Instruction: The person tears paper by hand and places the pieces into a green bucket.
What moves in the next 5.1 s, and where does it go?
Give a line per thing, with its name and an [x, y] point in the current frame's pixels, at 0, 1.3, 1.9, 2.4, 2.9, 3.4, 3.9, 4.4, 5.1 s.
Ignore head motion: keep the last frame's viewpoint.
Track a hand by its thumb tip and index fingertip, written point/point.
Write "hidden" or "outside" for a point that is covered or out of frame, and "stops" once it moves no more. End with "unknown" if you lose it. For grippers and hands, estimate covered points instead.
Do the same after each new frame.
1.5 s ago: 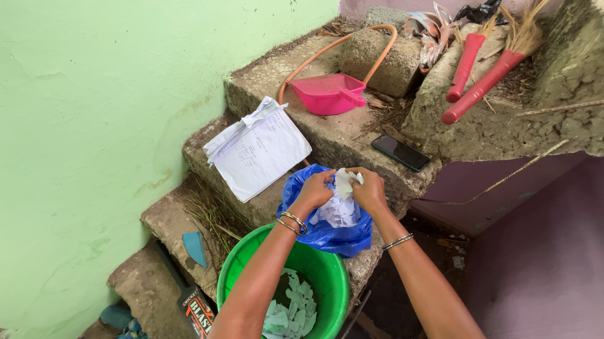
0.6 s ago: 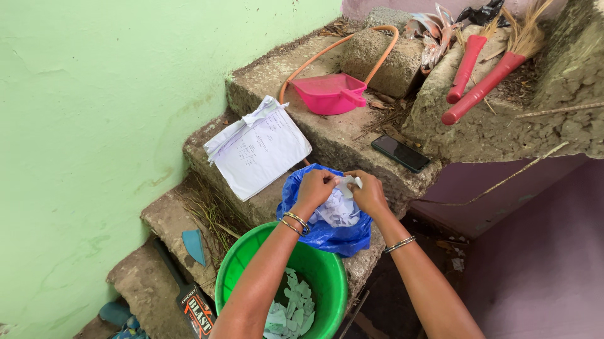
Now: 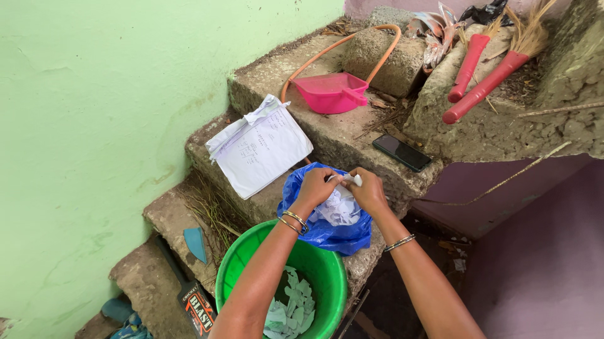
left hand: [341, 178]/[339, 181] [339, 179]/[335, 176] [338, 178]/[333, 178] [338, 180]/[336, 176] [341, 175]/[335, 182] [334, 169]/[328, 172] [334, 174]/[332, 170] [333, 173]/[337, 164] [334, 175]/[334, 172]
right hand: [343, 182]/[351, 178] [346, 179]/[351, 166] [346, 179]/[354, 173] [345, 183]/[350, 174] [348, 183]/[351, 177] [343, 178]/[350, 174] [352, 173]/[355, 172] [351, 178]/[346, 170] [345, 173]/[354, 176]

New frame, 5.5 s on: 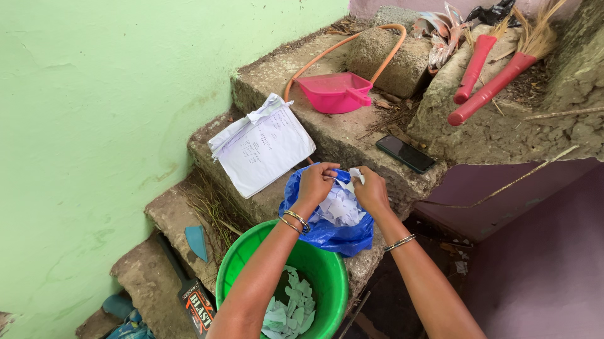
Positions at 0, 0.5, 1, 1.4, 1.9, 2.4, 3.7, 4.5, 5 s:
left hand: [332, 178]/[338, 165] [330, 180]/[341, 166] [342, 179]/[345, 170] [337, 177]/[336, 175] [338, 181]/[338, 176] [336, 186]/[342, 170] [342, 191]/[342, 181] [330, 185]/[337, 175] [350, 193]/[346, 184]
right hand: [353, 177]/[356, 169] [343, 177]/[352, 182] [346, 185]/[348, 178] [342, 183]/[352, 181] [349, 180]/[349, 174] [349, 181]/[349, 176] [347, 184]/[347, 175] [359, 186]/[351, 173] [350, 178]/[352, 174]

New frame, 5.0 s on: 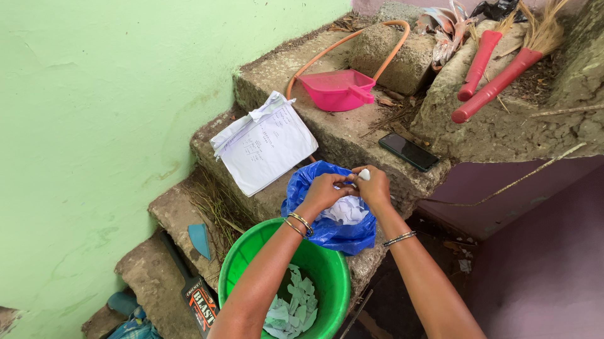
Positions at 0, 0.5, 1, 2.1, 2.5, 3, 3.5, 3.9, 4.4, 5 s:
handful of white paper scraps: [362, 175] [359, 177] [361, 175] [357, 179] [355, 174] [356, 176] [355, 182] [355, 179] [348, 182] [360, 182]
left hand: [351, 192]/[348, 182] [345, 183]/[341, 182] [345, 178]/[342, 170] [345, 177]/[342, 180] [329, 168]/[326, 172] [340, 175]/[334, 168] [347, 178]/[336, 154] [348, 185]/[336, 155] [342, 180]/[335, 160] [334, 177]/[333, 156]
right hand: [351, 176]/[353, 173] [352, 176]/[350, 173] [354, 177]/[357, 172] [349, 183]/[355, 182] [357, 172]/[362, 172] [357, 175]/[357, 174] [346, 185]/[350, 183] [354, 179]/[361, 164] [348, 183]/[351, 182] [355, 188]/[354, 169]

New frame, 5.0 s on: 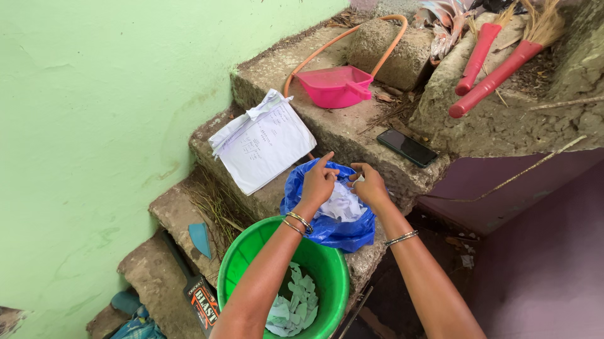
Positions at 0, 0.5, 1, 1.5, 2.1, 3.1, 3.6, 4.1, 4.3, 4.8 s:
bunch of white paper pieces: hidden hidden hidden hidden hidden hidden [292, 298] [280, 247] [282, 245] [283, 241]
left hand: [333, 173]/[332, 153] [331, 171]/[329, 156] [264, 199]/[265, 199] [274, 250]/[273, 250] [283, 256]/[283, 252] [282, 260]/[283, 258] [286, 246]/[286, 245] [276, 218]/[284, 227] [284, 223]/[284, 229] [276, 217]/[276, 228]
right hand: [354, 184]/[352, 165] [347, 168]/[347, 162] [268, 202]/[267, 199] [275, 252]/[276, 247] [270, 276]/[271, 268] [282, 275]/[280, 274] [292, 288]/[282, 282] [282, 248]/[284, 239] [281, 247]/[284, 239] [279, 247]/[285, 234]

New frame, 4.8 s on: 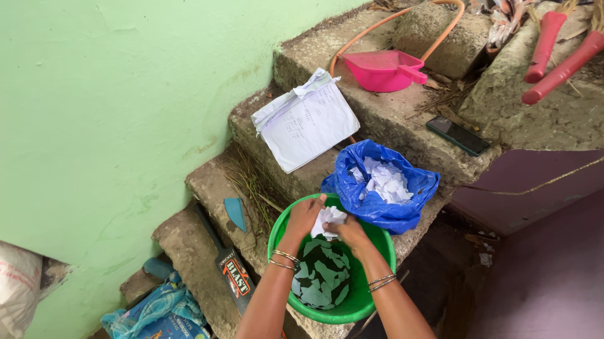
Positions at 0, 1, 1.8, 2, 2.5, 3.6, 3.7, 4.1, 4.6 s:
left hand: [325, 197]/[321, 209] [324, 214]/[320, 224] [316, 224]/[319, 212] [317, 228]/[322, 216] [318, 220]/[324, 210] [321, 222]/[319, 225] [321, 224]/[319, 227] [320, 219]/[319, 220] [316, 223]/[318, 219]
right hand: [325, 228]/[329, 216] [329, 226]/[331, 223] [328, 227]/[332, 221] [327, 225]/[331, 219] [327, 226]/[343, 212] [326, 226]/[331, 216] [328, 226]/[337, 212] [327, 225]/[335, 210] [329, 230]/[332, 226]

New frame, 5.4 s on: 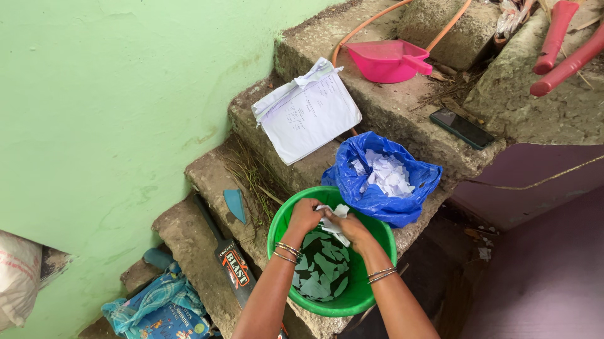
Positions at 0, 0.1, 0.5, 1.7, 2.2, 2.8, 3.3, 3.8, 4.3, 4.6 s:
right hand: [327, 213]/[332, 217] [328, 212]/[334, 210] [329, 215]/[337, 211] [333, 211]/[331, 210] [337, 206]/[339, 206] [332, 212]/[339, 202] [333, 215]/[343, 201] [329, 218]/[336, 206] [329, 216]/[333, 212] [330, 216]/[335, 213]

